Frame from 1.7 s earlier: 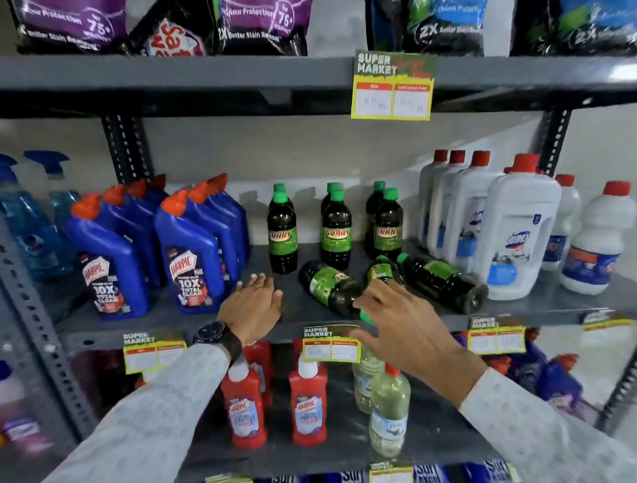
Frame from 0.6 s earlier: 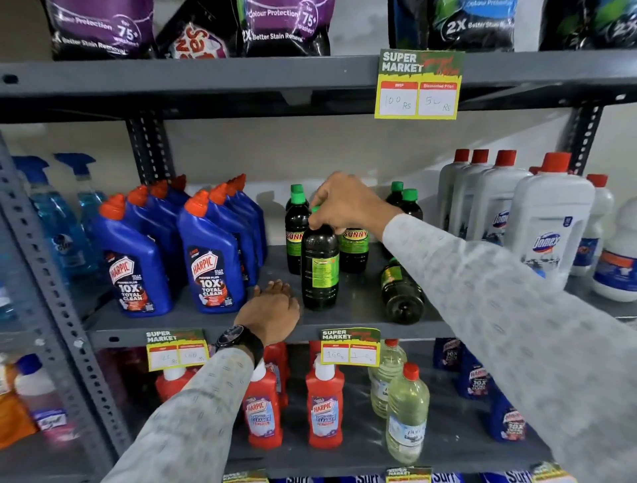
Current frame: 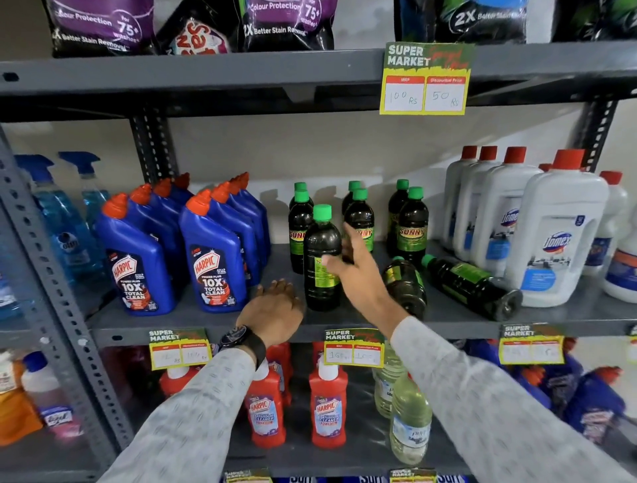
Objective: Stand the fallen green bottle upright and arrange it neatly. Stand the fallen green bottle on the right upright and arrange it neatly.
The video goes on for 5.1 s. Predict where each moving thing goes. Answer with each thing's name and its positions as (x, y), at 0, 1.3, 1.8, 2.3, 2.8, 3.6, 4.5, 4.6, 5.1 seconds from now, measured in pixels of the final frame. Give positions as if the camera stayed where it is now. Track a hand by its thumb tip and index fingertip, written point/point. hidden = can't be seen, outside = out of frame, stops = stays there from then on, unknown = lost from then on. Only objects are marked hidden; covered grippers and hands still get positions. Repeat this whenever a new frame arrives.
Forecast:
dark Sunny bottle with green cap: (405, 285) (405, 285) (405, 285) (405, 285) (411, 290) (396, 260) (388, 260) stops
right hand: (323, 265)/(343, 227) (316, 292)/(334, 251) (313, 292)/(337, 253) (365, 235)/(371, 227) (389, 272)/(404, 273) (377, 267)/(406, 250) (379, 285)/(389, 256) (373, 288)/(393, 256) (367, 288)/(399, 255)

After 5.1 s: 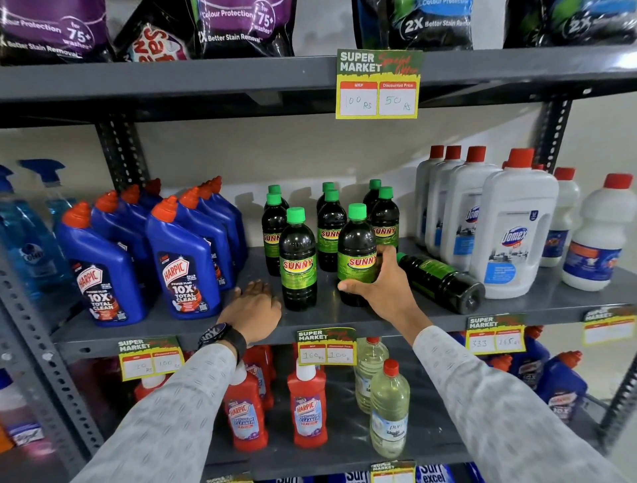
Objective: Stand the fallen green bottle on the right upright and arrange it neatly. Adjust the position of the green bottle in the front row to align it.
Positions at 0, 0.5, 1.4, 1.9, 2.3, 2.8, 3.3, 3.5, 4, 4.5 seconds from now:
dark Sunny bottle with green cap: (443, 281) (443, 281) (424, 232) (417, 256) stops
left hand: (275, 298)/(266, 283) (274, 298)/(266, 284) (273, 298)/(265, 285) (275, 298)/(266, 284) (274, 296)/(266, 281) (274, 298)/(267, 283) (275, 298)/(267, 283) (274, 298)/(266, 282) (298, 301)/(277, 260) (304, 300)/(281, 262)
right hand: (339, 287)/(369, 254) (372, 240)/(388, 230) (404, 232)/(441, 221) (397, 261)/(434, 241) (396, 273)/(426, 248) (400, 278)/(419, 251) (398, 278)/(427, 249) (395, 278)/(431, 250) (363, 296)/(384, 266) (344, 293)/(365, 261)

